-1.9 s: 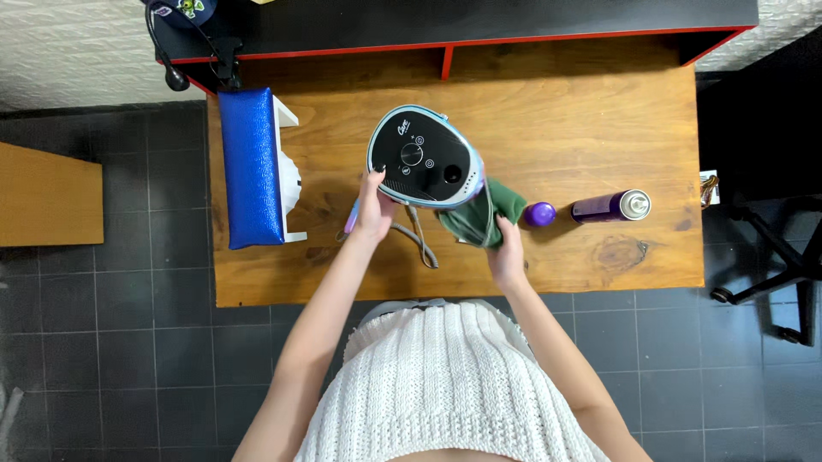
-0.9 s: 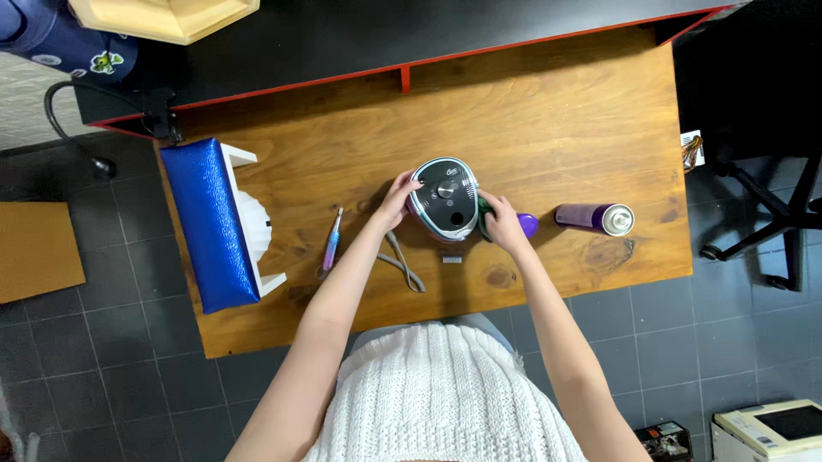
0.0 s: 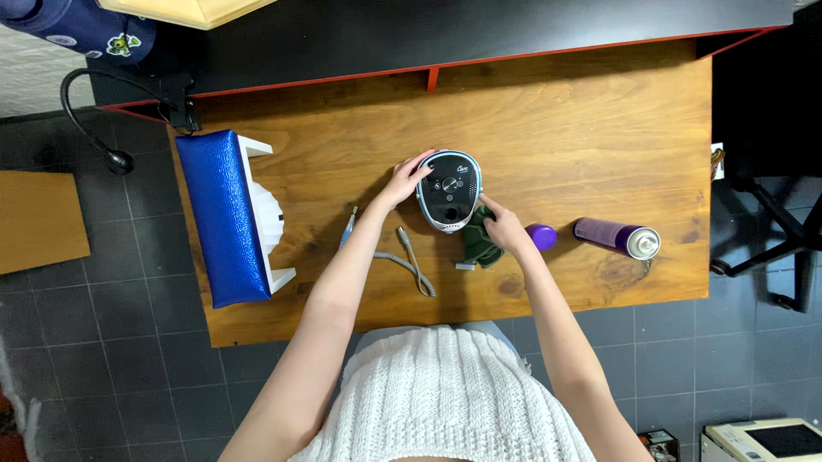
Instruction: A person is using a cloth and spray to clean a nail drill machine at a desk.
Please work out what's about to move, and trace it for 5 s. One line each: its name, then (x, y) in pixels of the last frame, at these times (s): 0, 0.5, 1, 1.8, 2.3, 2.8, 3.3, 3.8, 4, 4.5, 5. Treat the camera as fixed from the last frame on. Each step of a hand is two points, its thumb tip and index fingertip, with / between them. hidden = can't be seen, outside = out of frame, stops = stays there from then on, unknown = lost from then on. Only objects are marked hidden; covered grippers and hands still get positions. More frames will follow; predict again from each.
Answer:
nail drill base unit with black oval panel: (448, 190) (444, 194) (434, 200) (445, 196) (447, 196) (446, 206) (445, 221) stops
green cloth: (480, 239) (487, 169) (463, 141) (457, 217) (460, 206) (483, 214) (495, 263) (496, 265) (478, 257) (428, 287) (443, 263)
blue and purple nail drill handpiece with cord: (348, 231) (348, 231) (348, 231) (348, 231) (348, 231) (348, 231) (348, 229) (349, 217) (367, 216) (424, 200) (417, 280)
left hand: (430, 168)/(432, 150) (429, 207)/(410, 166) (440, 238)/(412, 172) (436, 234)/(413, 174) (436, 236)/(413, 174) (438, 239)/(412, 176) (347, 256)/(332, 248) (342, 246)/(350, 242) (360, 258)/(367, 245) (403, 277)/(417, 266) (416, 290)/(424, 299)
right hand: (489, 218)/(479, 194) (492, 184)/(496, 149) (451, 168)/(443, 164) (435, 230)/(438, 220) (445, 219)/(446, 207) (472, 233)/(466, 221) (499, 269)/(504, 255) (511, 269)/(516, 249) (496, 266)/(501, 244) (410, 336)/(405, 298) (433, 292)/(425, 274)

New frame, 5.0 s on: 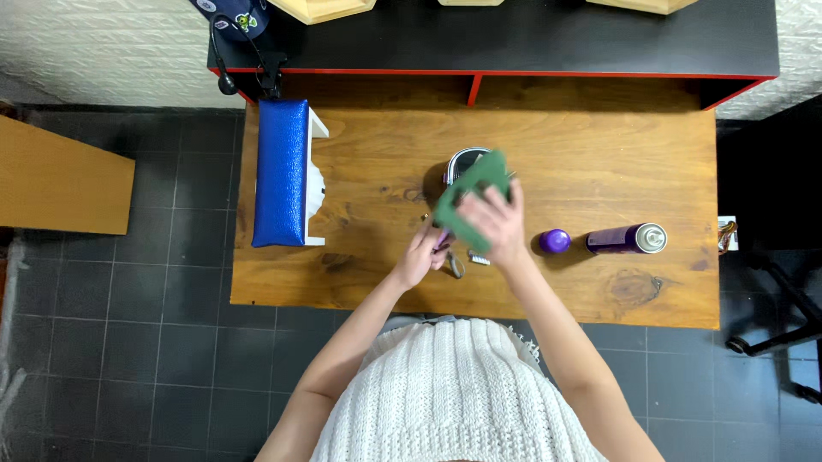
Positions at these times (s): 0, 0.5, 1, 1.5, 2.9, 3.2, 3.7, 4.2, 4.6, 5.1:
green cloth: (473, 199) (479, 202) (487, 200) (503, 196) (499, 203) (503, 210) (533, 199) (501, 206) (500, 221) (488, 269)
blue and purple nail drill handpiece with cord: (442, 239) (474, 207) (480, 217) (494, 222) (478, 209) (488, 223) (494, 222) (467, 228) (440, 175) (384, 151)
left hand: (445, 222)/(451, 229) (455, 237)/(458, 229) (460, 239)/(462, 244) (469, 255)/(481, 246) (454, 238)/(462, 238) (457, 239)/(465, 248) (465, 240)/(475, 238) (466, 237)/(474, 229) (449, 212)/(454, 197) (406, 177)/(413, 168)
right hand: (459, 228)/(456, 206) (514, 192)/(491, 182) (528, 188)/(504, 177) (540, 178)/(515, 175) (532, 187)/(511, 183) (533, 188)/(517, 187) (564, 172)/(552, 181) (482, 230)/(479, 208) (513, 218)/(502, 206) (459, 246)/(453, 240)

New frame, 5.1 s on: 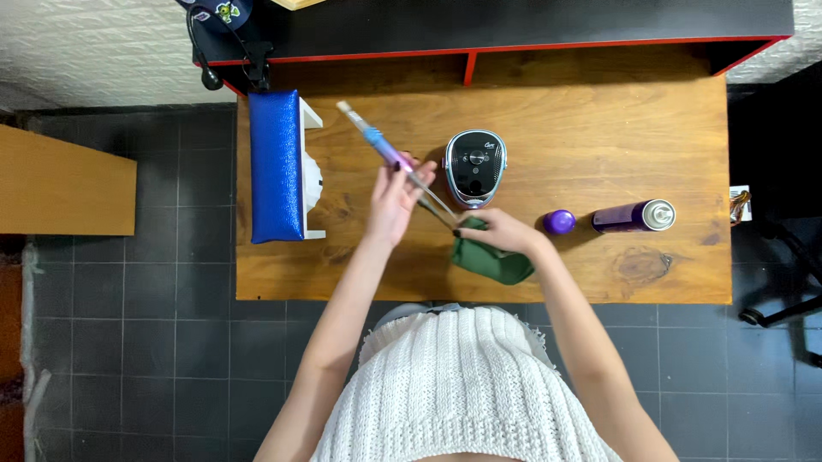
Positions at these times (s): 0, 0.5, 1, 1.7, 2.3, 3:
green cloth: (489, 254) (495, 244) (453, 168) (440, 200) (518, 239) (520, 234)
blue and purple nail drill handpiece with cord: (375, 137) (377, 180) (371, 143) (359, 118) (378, 150) (367, 229)
left hand: (400, 164)/(407, 154) (385, 183)/(393, 178) (395, 164)/(402, 151) (402, 148)/(400, 134) (397, 187)/(396, 175) (384, 254)/(374, 237)
right hand: (459, 232)/(452, 226) (464, 225)/(459, 218) (479, 162)/(470, 153) (443, 207)/(445, 177) (519, 231)/(546, 213) (443, 216)/(436, 202)

